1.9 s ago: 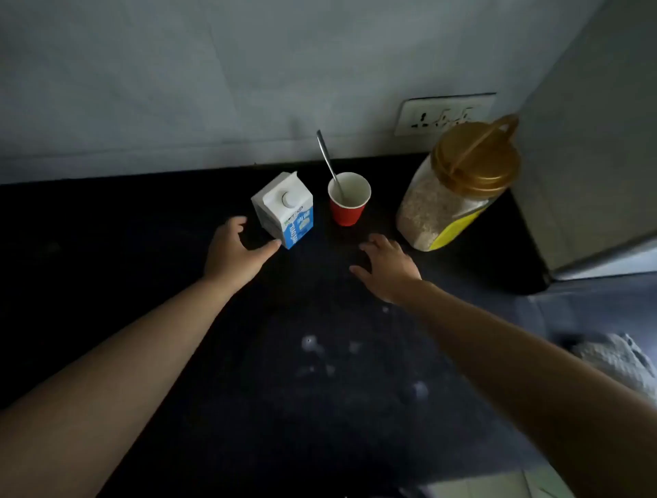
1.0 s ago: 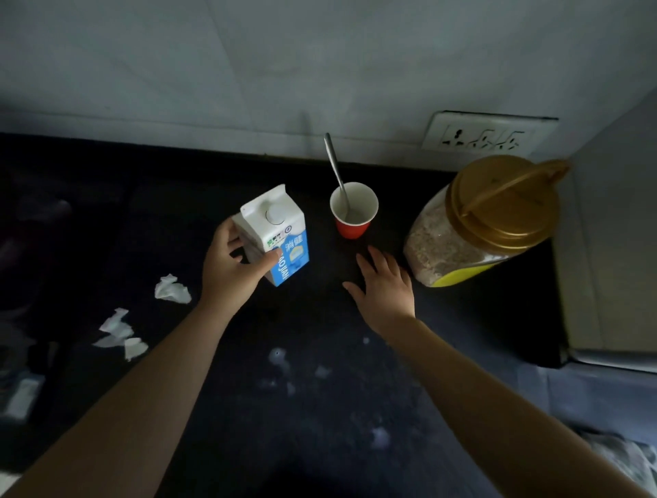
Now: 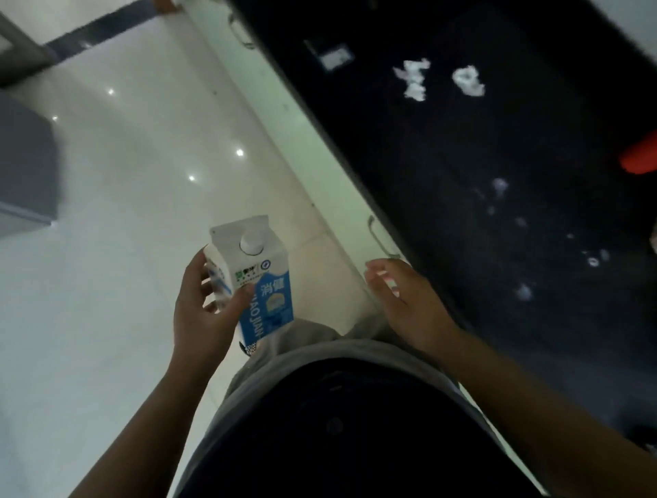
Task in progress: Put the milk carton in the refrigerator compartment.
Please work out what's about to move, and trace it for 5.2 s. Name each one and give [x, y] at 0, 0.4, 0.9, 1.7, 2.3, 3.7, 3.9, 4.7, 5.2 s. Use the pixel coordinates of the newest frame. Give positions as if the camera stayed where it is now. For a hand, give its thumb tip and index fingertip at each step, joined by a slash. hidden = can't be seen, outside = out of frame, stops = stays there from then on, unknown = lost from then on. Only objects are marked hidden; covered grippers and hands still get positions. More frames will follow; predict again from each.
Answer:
blue and white milk carton: [251, 281] outside outside outside outside outside outside outside outside
left hand: [249, 285]/[220, 247] outside outside outside outside outside outside outside outside
right hand: [367, 272]/[363, 264] [79, 291]/[87, 293] outside outside outside outside outside outside outside

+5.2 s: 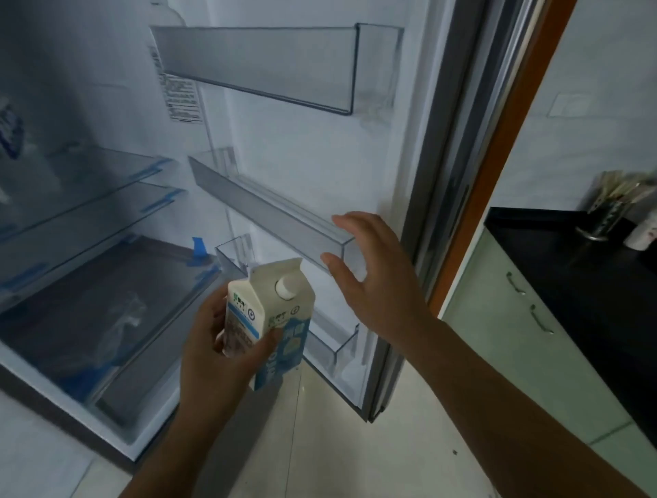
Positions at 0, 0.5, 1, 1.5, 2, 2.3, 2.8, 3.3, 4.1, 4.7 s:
blue and white milk carton: [269, 322] [282, 276] [318, 222] [326, 222] [199, 250] [60, 236] outside outside outside outside
left hand: [278, 336]/[246, 290] [289, 282]/[260, 247] [328, 221]/[299, 199] [342, 218]/[309, 199] [226, 239]/[166, 231] [83, 218]/[8, 212] outside outside outside outside
right hand: [326, 250]/[334, 219] [370, 229]/[367, 214] [398, 193]/[397, 186] [388, 182]/[390, 171] [252, 206]/[247, 195] [129, 206]/[128, 196] [75, 190]/[82, 183] [78, 187]/[87, 187] [77, 188]/[83, 187] [100, 172]/[106, 169]

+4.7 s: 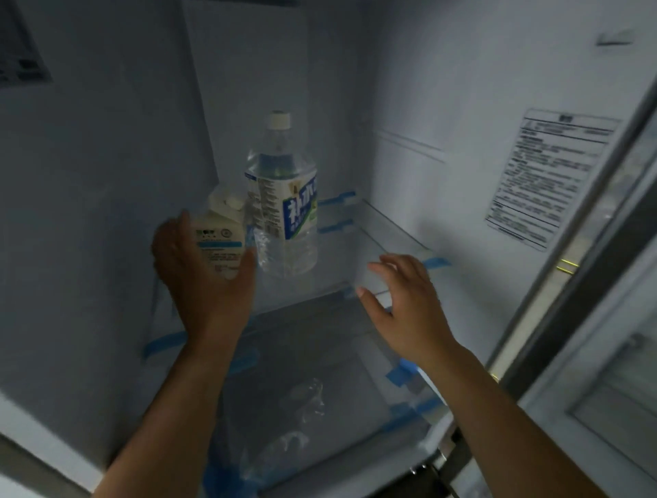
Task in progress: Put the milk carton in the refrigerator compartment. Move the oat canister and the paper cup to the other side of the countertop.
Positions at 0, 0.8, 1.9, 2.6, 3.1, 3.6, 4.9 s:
grey upper refrigerator door: [601, 400] [601, 400] hidden hidden hidden [319, 438] hidden
left hand: [252, 250]/[187, 216] outside unknown

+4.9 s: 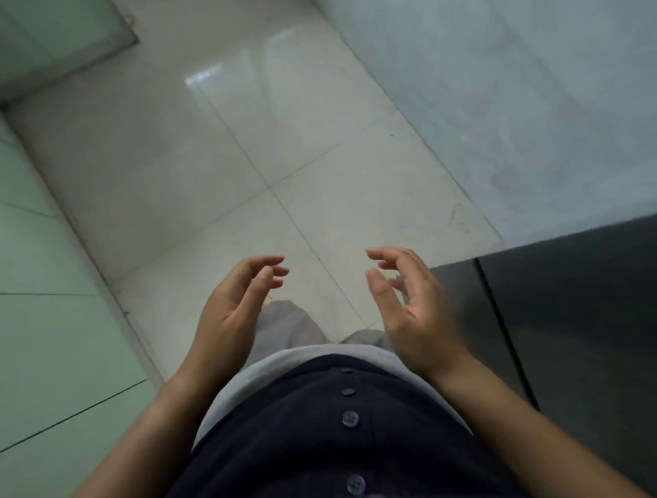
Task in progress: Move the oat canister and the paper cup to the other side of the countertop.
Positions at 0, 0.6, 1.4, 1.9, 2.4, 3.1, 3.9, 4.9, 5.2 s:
left hand: [266, 270]/[287, 260] outside outside outside outside outside outside outside outside
right hand: [375, 270]/[364, 252] outside outside outside outside outside outside outside outside

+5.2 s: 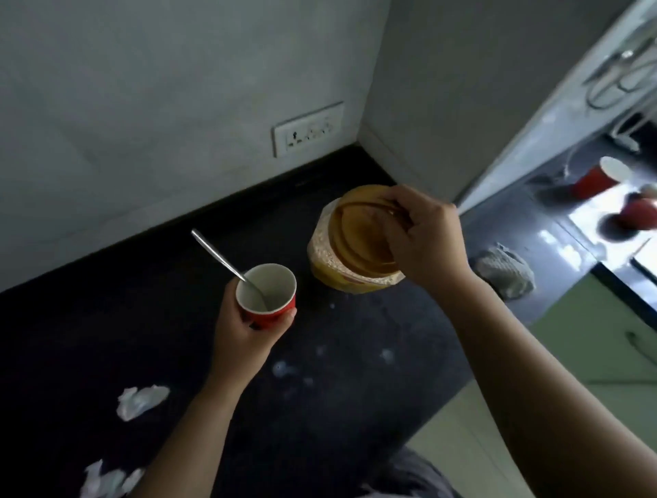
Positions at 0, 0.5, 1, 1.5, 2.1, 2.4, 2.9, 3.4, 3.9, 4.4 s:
oat canister with gold lid: [357, 242] outside outside outside hidden hidden hidden hidden hidden hidden
red paper cup: [267, 295] outside outside hidden hidden hidden hidden hidden hidden hidden
long metal spoon: [230, 267] outside hidden hidden hidden hidden hidden hidden hidden hidden
left hand: [299, 315]/[268, 277] outside outside unknown
right hand: [376, 208]/[367, 196] outside outside unknown

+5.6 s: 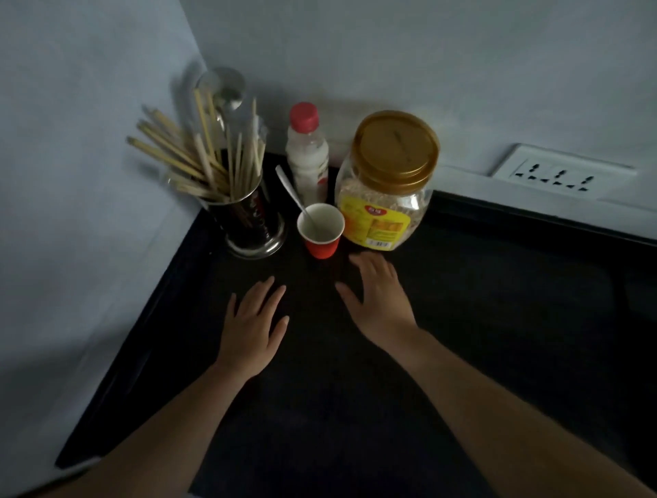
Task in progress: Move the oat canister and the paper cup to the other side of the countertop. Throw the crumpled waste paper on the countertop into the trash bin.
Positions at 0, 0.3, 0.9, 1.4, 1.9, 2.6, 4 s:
long metal spoon: [296, 197] [296, 197] [291, 194] [227, 119] [236, 164] hidden hidden
left hand: [285, 318]/[282, 289] [283, 316]/[282, 288] [283, 316]/[281, 289] [269, 315]/[270, 286] [244, 314]/[249, 286] [244, 315]/[248, 288] unknown
right hand: [338, 282]/[351, 250] [294, 207]/[303, 180] [293, 203]/[297, 199] [230, 99]/[240, 93] [237, 170]/[247, 166] [273, 251]/[293, 239] unknown

